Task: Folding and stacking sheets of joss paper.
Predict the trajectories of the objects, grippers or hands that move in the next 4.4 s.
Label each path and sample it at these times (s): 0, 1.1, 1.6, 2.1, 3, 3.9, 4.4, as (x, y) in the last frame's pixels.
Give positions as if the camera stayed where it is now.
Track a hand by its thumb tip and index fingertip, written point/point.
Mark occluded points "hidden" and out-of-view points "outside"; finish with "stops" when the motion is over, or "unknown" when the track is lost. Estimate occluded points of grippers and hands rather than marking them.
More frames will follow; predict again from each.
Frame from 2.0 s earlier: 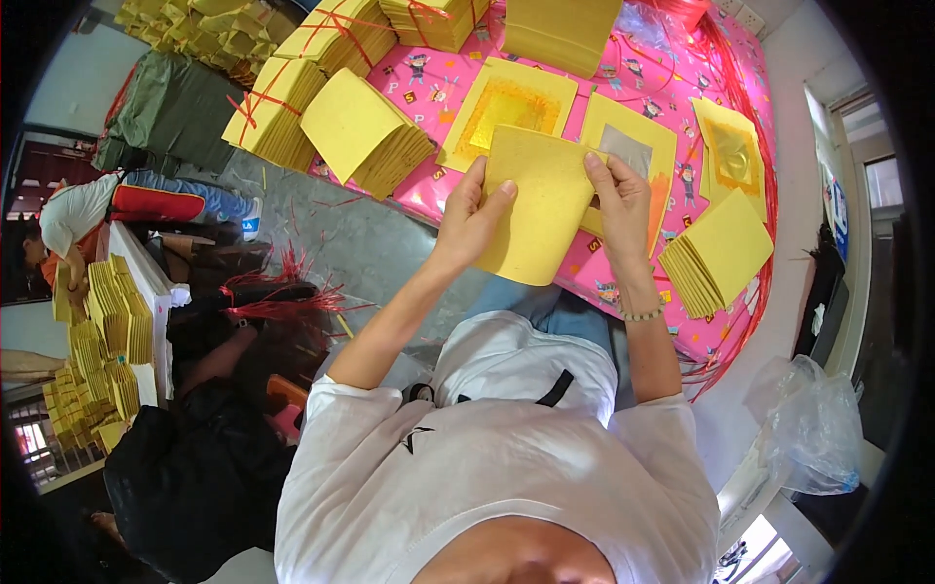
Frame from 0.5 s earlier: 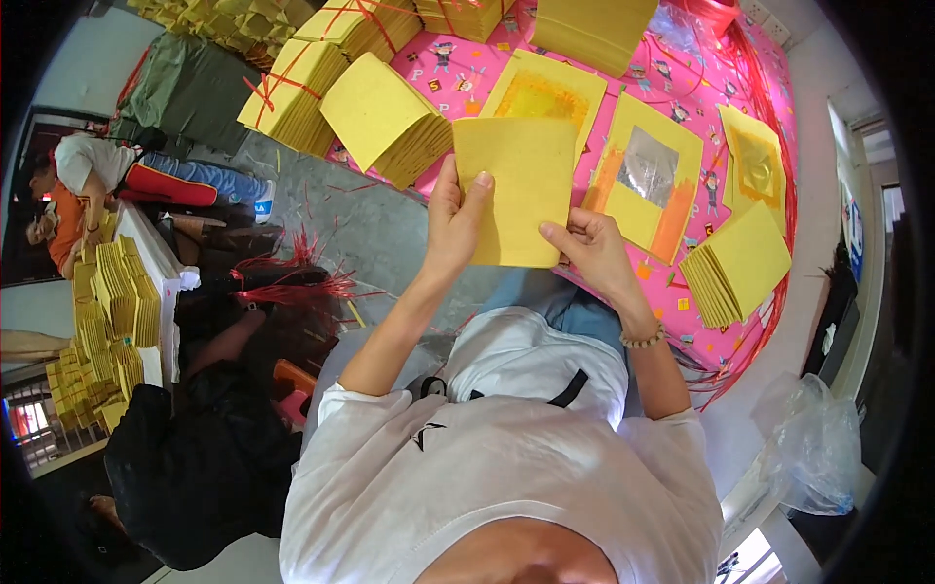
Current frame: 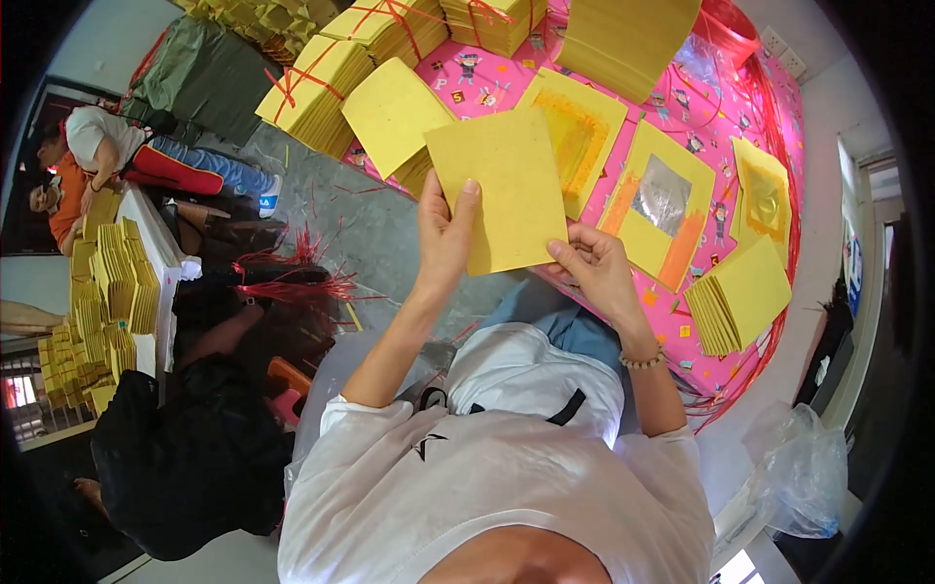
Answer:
folded yellow joss paper packet: (500, 190) (397, 112) stops
left hand: (473, 177)/(470, 158) (379, 110)/(371, 113) (375, 111)/(373, 114) (378, 108)/(374, 114) (377, 110)/(372, 114) (379, 110)/(374, 112) (384, 111)/(350, 108)
right hand: (552, 242)/(547, 244) (473, 109)/(472, 118) (490, 156)/(484, 146) (490, 161)/(482, 151) (487, 158)/(473, 128) (565, 208)/(569, 163) (564, 211)/(572, 199)

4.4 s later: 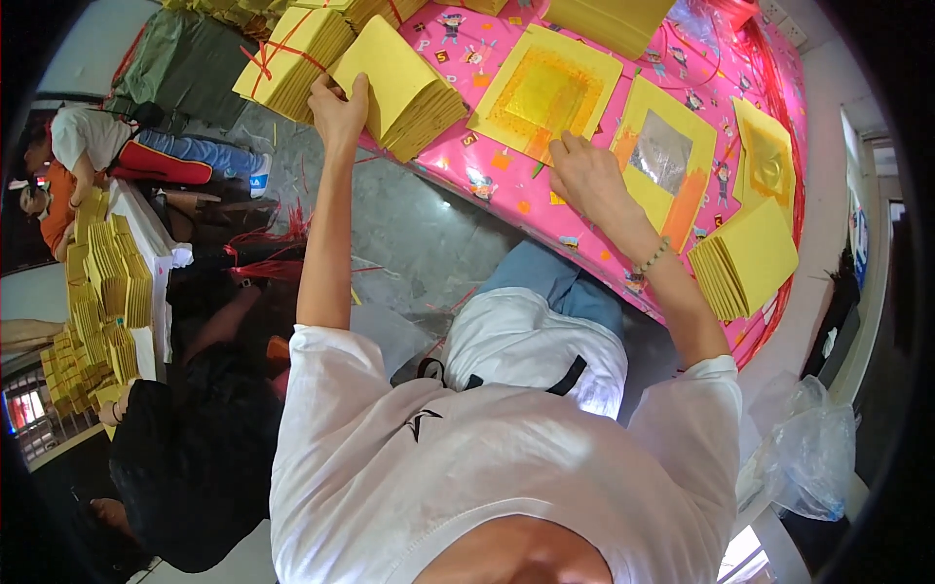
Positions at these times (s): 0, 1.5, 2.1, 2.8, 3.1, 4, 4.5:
stack of gold-foil joss paper: (546, 93) (543, 123) (576, 130) (559, 144) (563, 146) (583, 164) (585, 162)
left hand: (365, 77)/(331, 78) (522, 122)/(532, 99) (548, 145)/(547, 122) (540, 155)/(531, 111) (541, 156)/(535, 119) (540, 159)/(537, 142) (540, 160)/(536, 142)
right hand: (559, 170)/(566, 157) (571, 160)/(590, 87) (573, 171)/(585, 125) (559, 176)/(565, 145) (560, 182)/(566, 150) (592, 190)/(612, 139) (591, 187)/(611, 137)

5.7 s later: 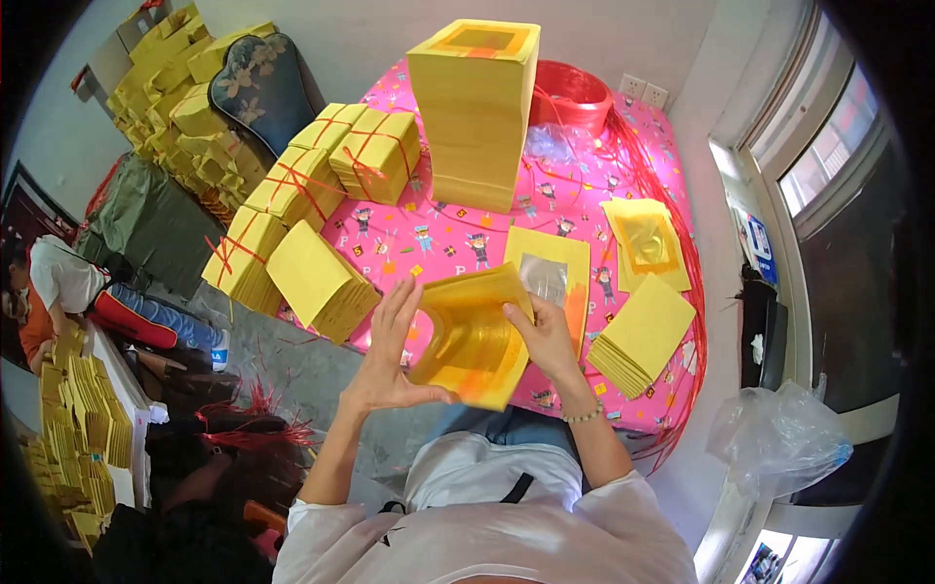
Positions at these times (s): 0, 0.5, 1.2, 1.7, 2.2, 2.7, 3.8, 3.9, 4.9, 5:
stack of gold-foil joss paper: (472, 336) (474, 332) (446, 310) (444, 316) (444, 309) (455, 305) stops
left hand: (453, 380)/(421, 287) (440, 324)/(426, 288) (416, 311)/(382, 277) (424, 317)/(422, 305) (457, 334)/(453, 324) (469, 336)/(462, 323) stops
right hand: (506, 308)/(500, 301) (511, 304)/(502, 291) (491, 329)/(488, 298) (468, 352)/(466, 303) (474, 343)/(483, 294) (484, 342)/(492, 292) unknown

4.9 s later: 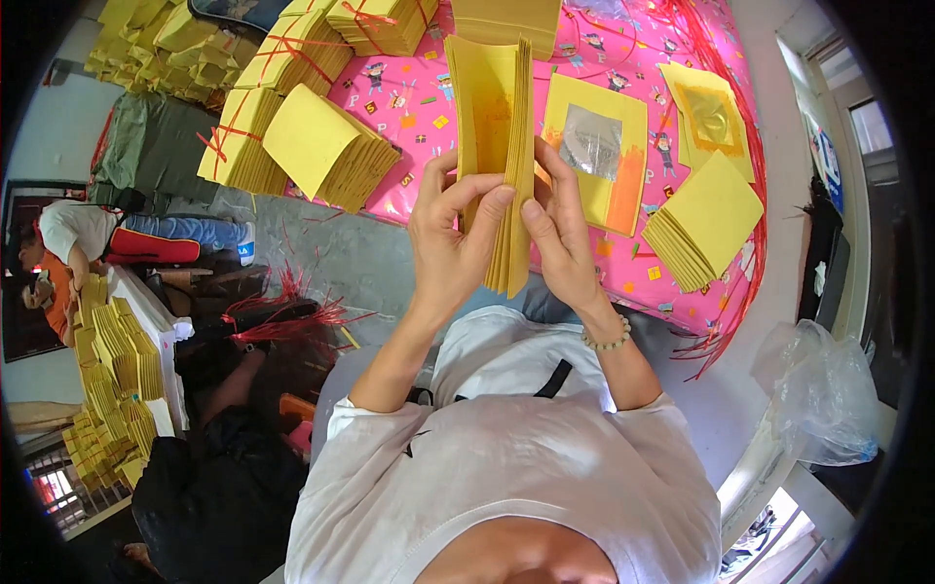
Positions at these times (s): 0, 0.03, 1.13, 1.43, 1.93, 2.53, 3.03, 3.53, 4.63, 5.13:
stack of gold-foil joss paper: (494, 158) (495, 158) (476, 175) (469, 179) (479, 180) (498, 188) (503, 193) (467, 204) (474, 222) (479, 216)
wrinkled gold-foil joss paper sheet: (709, 117) (709, 117) (703, 103) (702, 105) (704, 103) (694, 74) (575, 133) (573, 148) stops
smooth gold-foil joss paper sheet: hidden hidden (476, 175) (469, 179) (479, 180) (498, 188) (503, 193) (467, 204) (469, 222) (585, 140)
left hand: (507, 193)/(504, 178) (507, 192)/(505, 178) (439, 193)/(428, 160) (432, 196)/(421, 164) (438, 197)/(427, 168) (459, 193)/(449, 169) (465, 193)/(458, 176) (426, 217)/(422, 198) (444, 231)/(440, 215) (432, 228)/(438, 215)
right hand: (530, 202)/(542, 141) (530, 202)/(542, 141) (673, 118)/(698, 114) (677, 124)/(697, 121) (685, 120)/(700, 133) (689, 71)/(700, 87) (567, 152)/(585, 151) (538, 224)/(550, 196) (534, 234)/(544, 227) (641, 132)/(648, 136)

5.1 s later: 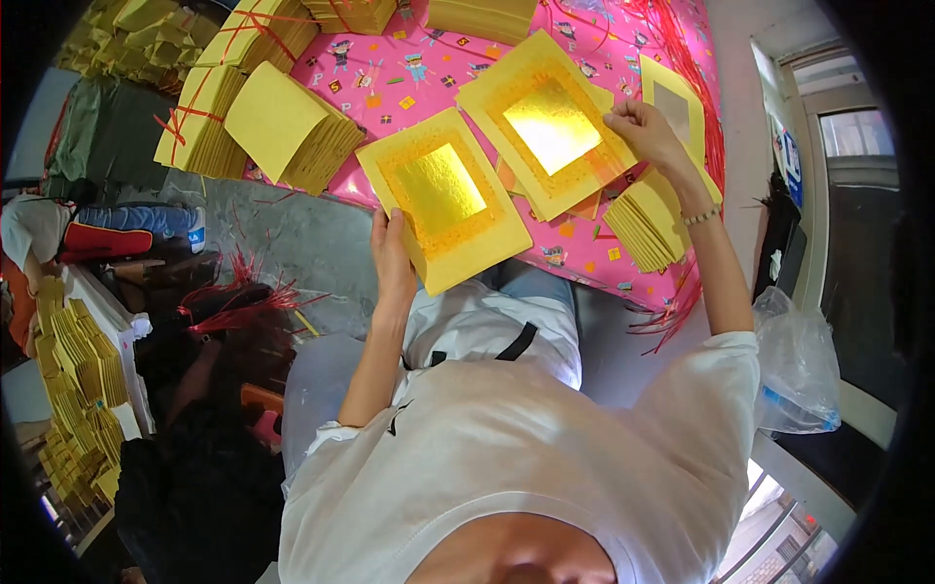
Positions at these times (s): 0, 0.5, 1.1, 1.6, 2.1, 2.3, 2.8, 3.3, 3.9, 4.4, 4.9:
stack of gold-foil joss paper: (443, 196) (442, 196) (442, 194) (428, 228) (445, 200) (443, 200) (443, 194) (523, 147) (544, 137) (533, 145) (529, 130)
wrinkled gold-foil joss paper sheet: (596, 99) (596, 99) (567, 134) (534, 234) hidden hidden hidden hidden hidden hidden hidden
smooth gold-foil joss paper sheet: (549, 124) (545, 136) (544, 131) (491, 143) (451, 195) (449, 198) (446, 195) (523, 150) (543, 141) (533, 150) (528, 134)
left hand: (395, 209)/(400, 195) (398, 211)/(400, 196) (408, 210)/(403, 196) (369, 205)/(402, 188) (416, 209)/(404, 193) (418, 208)/(402, 192) (419, 217)/(400, 194) (470, 162)/(455, 127) (501, 140)/(482, 110) (494, 150)/(468, 114) (498, 141)/(475, 108)
right hand: (606, 119)/(612, 123) (595, 130)/(613, 129) (586, 122)/(601, 121) (544, 139)/(551, 139) (487, 188)/(500, 178) (488, 177)/(496, 171) (486, 166)/(497, 154) (582, 141)/(586, 124) (589, 148)/(614, 117) (579, 159)/(597, 137) (571, 152)/(581, 131)

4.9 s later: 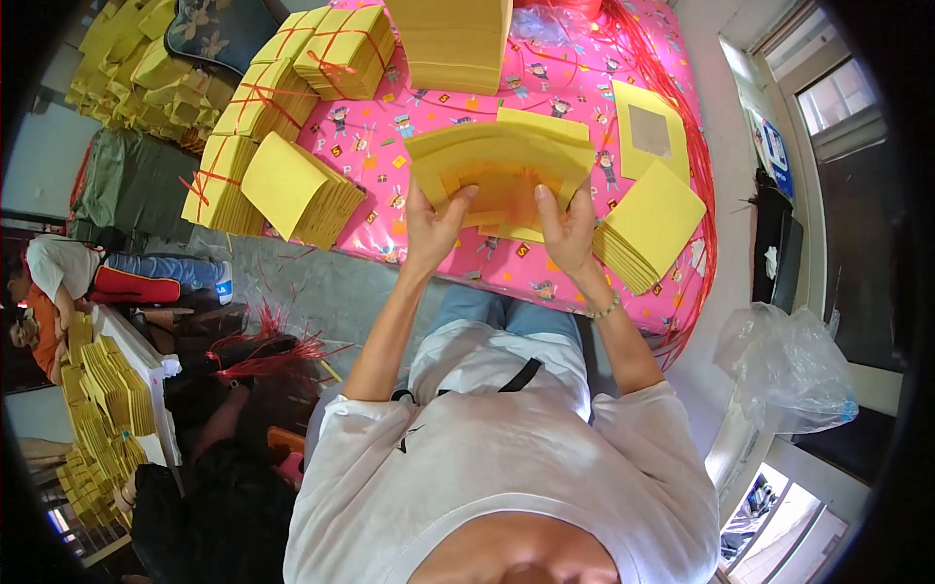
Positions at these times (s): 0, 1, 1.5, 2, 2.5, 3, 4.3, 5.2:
stack of gold-foil joss paper: (501, 175) (503, 181) (501, 189) (489, 213) (526, 145) (524, 164) stops
left hand: (475, 189)/(451, 162) (476, 152)/(471, 133) (480, 193)/(491, 173) (474, 208)/(526, 218) (441, 162)/(439, 134) (463, 182)/(455, 155) stops
right hand: (541, 190)/(549, 169) (542, 150)/(538, 132) (566, 143)/(547, 128) (563, 167)/(559, 133) (596, 148)/(598, 128) (587, 171)/(585, 152) (612, 160)/(613, 151) (612, 157)/(609, 151)

